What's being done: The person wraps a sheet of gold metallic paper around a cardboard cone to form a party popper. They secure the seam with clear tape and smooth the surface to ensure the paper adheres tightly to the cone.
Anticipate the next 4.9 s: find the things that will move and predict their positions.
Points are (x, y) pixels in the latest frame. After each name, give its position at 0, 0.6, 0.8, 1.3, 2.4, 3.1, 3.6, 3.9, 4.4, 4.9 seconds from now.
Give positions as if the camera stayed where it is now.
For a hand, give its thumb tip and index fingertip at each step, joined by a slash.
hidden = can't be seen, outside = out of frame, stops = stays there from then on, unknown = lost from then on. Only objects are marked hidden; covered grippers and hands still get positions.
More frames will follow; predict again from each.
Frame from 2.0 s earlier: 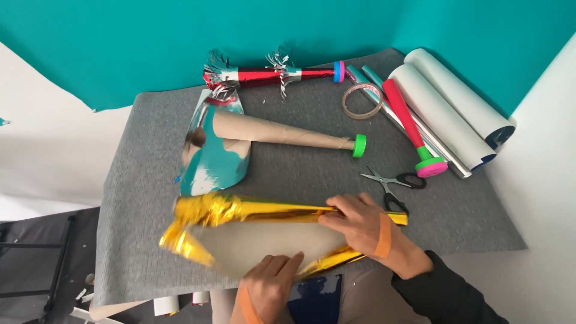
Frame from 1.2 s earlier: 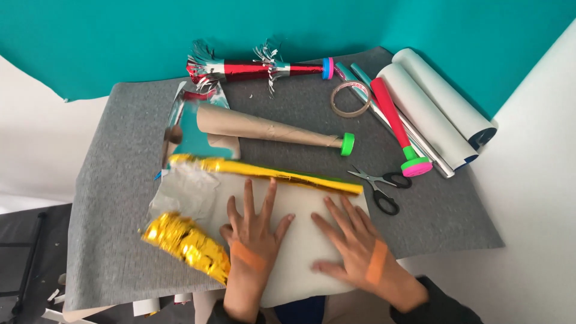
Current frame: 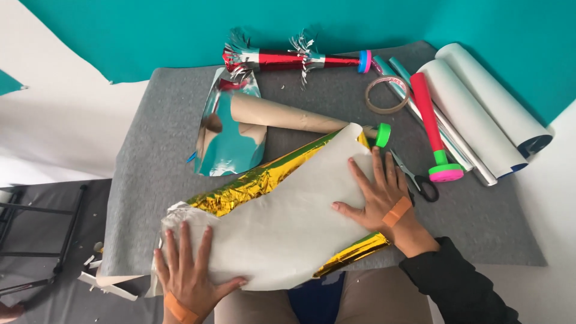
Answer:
gold metallic paper sheet: (275, 221) (265, 212) (274, 199) (272, 216) (265, 199) (268, 202) (267, 199) (267, 200) (265, 179) (279, 174)
cardboard cone with green mouthpiece: (304, 120) (304, 120) (304, 120) (304, 120) (304, 120) (304, 120) (303, 112) (310, 95) (277, 211) (288, 224)
left hand: (248, 280)/(207, 229) (337, 207)/(329, 171) (310, 185)/(298, 150) (311, 173)/(284, 139) (319, 186)/(332, 157) (360, 190)/(345, 143) (365, 189)/(347, 144) (365, 187)/(347, 143) (357, 165)/(339, 128) (247, 143)/(248, 122)
right hand: (337, 206)/(350, 159) (338, 207)/(356, 159) (336, 211)/(351, 160) outside/(302, 285) (339, 217)/(341, 161) (361, 310)/(323, 282) (366, 128)/(352, 106) (376, 127)/(368, 108) (357, 216)/(345, 200) (371, 229)/(354, 212)

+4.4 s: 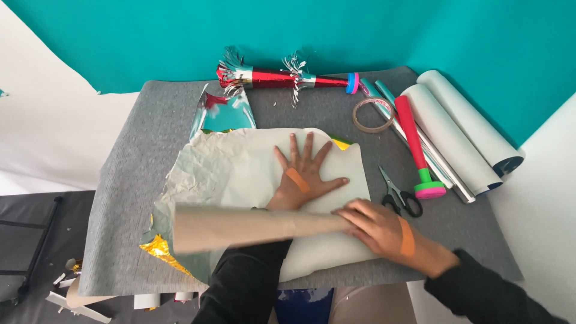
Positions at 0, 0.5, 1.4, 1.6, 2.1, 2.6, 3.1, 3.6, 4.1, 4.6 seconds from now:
gold metallic paper sheet: (256, 193) (270, 188) (259, 205) (264, 203) (264, 204) (264, 207) (262, 211) (261, 210) (258, 211) (262, 204)
cardboard cone with green mouthpiece: (270, 226) (279, 238) (285, 251) (290, 250) (291, 248) (288, 250) (287, 239) (284, 229) (283, 226) (284, 219)
left hand: (346, 180)/(330, 144) (239, 157)/(241, 137) (327, 261)/(343, 247) (326, 259)/(344, 245) (330, 255)/(346, 243) (331, 263)/(341, 244) (346, 258)/(356, 233) (352, 240)/(351, 238) (361, 241)/(359, 233) (364, 236)/(358, 237)
right hand: (347, 231)/(335, 215) (360, 244)/(344, 226) (364, 276)/(359, 241) (370, 277)/(367, 230) (374, 266)/(376, 245) (378, 253)/(377, 246) (371, 253)/(372, 242) (371, 250)/(369, 241) (367, 251)/(374, 237) (368, 250)/(373, 239)

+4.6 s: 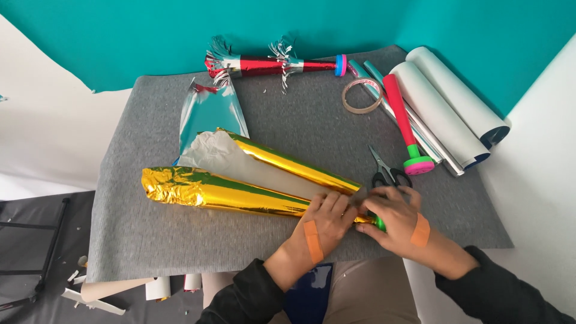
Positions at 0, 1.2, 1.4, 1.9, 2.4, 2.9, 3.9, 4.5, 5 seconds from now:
gold metallic paper sheet: (254, 189) (256, 180) (257, 179) (262, 172) (261, 168) (259, 171) (261, 171) stops
cardboard cone with green mouthpiece: (275, 202) (274, 191) (275, 191) (275, 182) (275, 176) stops
left hand: (353, 213)/(347, 214) (357, 214)/(351, 207) (356, 215)/(349, 207) (357, 214)/(352, 206) (360, 210)/(349, 205) (357, 211)/(354, 202) (361, 219)/(356, 202) (362, 219)/(357, 202) (358, 206)/(354, 206)
right hand: (360, 227)/(364, 217) (363, 226)/(369, 216) (366, 199)/(356, 189) (363, 227)/(369, 212) (364, 219)/(367, 216) (360, 221)/(364, 210) (366, 205)/(366, 206) (349, 168)/(343, 140) (369, 220)/(376, 213)

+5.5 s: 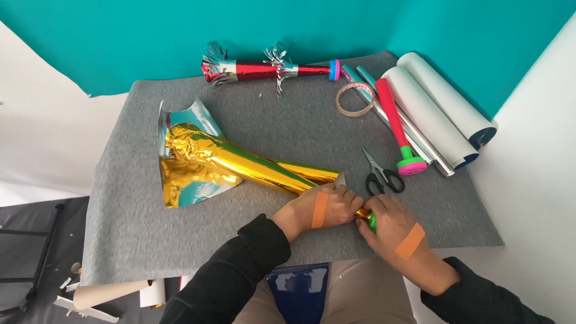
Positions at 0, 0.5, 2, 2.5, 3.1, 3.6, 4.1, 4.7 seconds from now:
gold metallic paper sheet: (256, 167) (257, 159) (231, 132) (227, 118) (251, 117) (244, 127) (249, 137) (182, 134)
cardboard cone with green mouthpiece: (273, 176) (274, 168) (255, 163) (250, 150) (268, 152) (263, 161) (264, 173) (223, 170)
left hand: (358, 207)/(350, 205) (366, 191)/(373, 185) (298, 216)/(306, 217) (324, 200)/(324, 210) (306, 210)/(325, 185) (285, 203)/(303, 184) (284, 222)/(293, 215) (292, 204)/(289, 204)
right hand: (360, 222)/(367, 214) (358, 212)/(360, 203) (328, 243)/(318, 259) (318, 251)/(317, 236) (326, 246)/(316, 253) (318, 257)/(308, 269) (320, 274)/(305, 292) (311, 269)/(313, 248)

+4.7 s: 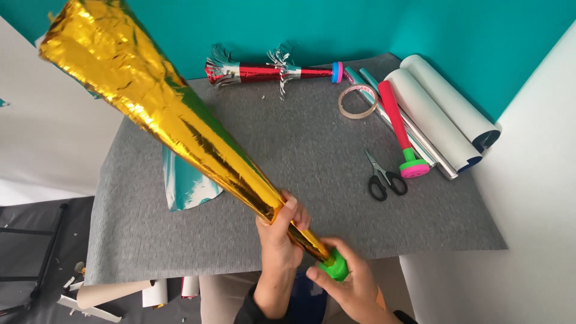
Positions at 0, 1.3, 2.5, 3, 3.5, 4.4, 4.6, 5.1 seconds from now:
gold metallic paper sheet: (184, 131) (179, 133) (228, 71) (225, 68) (251, 70) (329, 79) (333, 80) (341, 82)
cardboard cone with green mouthpiece: (225, 167) (217, 151) (242, 95) (239, 96) (259, 99) (316, 107) (319, 109) (323, 110)
roll of clear tape: (357, 102) (357, 102) (297, 101) (295, 107) (303, 108) (338, 162) stops
left hand: (293, 200)/(290, 201) (257, 143)/(257, 160) (280, 108)/(276, 100) (273, 107)/(278, 108) (290, 115)/(283, 129) (317, 157)/(305, 160) (317, 160)/(306, 162) (321, 164)/(308, 165)
right hand: (312, 265)/(314, 246) (345, 188)/(324, 168) (300, 120)/(299, 119) (295, 124)/(296, 124) (330, 105)/(338, 82) (345, 137)/(334, 128) (345, 141)/(334, 135) (339, 144)/(333, 141)

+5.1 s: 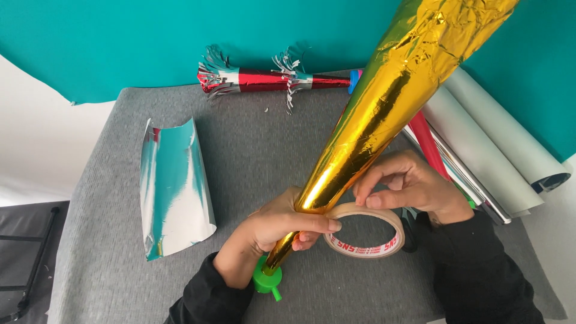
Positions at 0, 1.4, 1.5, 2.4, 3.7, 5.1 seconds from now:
gold metallic paper sheet: (371, 121) (366, 94) (367, 94) (372, 97) (308, 80) (453, 127)
cardboard cone with green mouthpiece: (345, 157) (333, 132) (333, 132) (335, 136) (291, 127) (384, 164)
roll of clear tape: (364, 229) (312, 211) (315, 216) (313, 217) (309, 195) (335, 236)
left hand: (340, 232)/(323, 231) (313, 188)/(297, 189) (312, 192)/(297, 192) (322, 203)/(300, 202) (303, 175)/(288, 181) (331, 212)/(318, 204)
right hand: (365, 205)/(357, 199) (322, 178)/(325, 168) (320, 182)/(324, 168) (317, 188)/(311, 173) (316, 200)/(326, 183) (341, 222)/(349, 210)

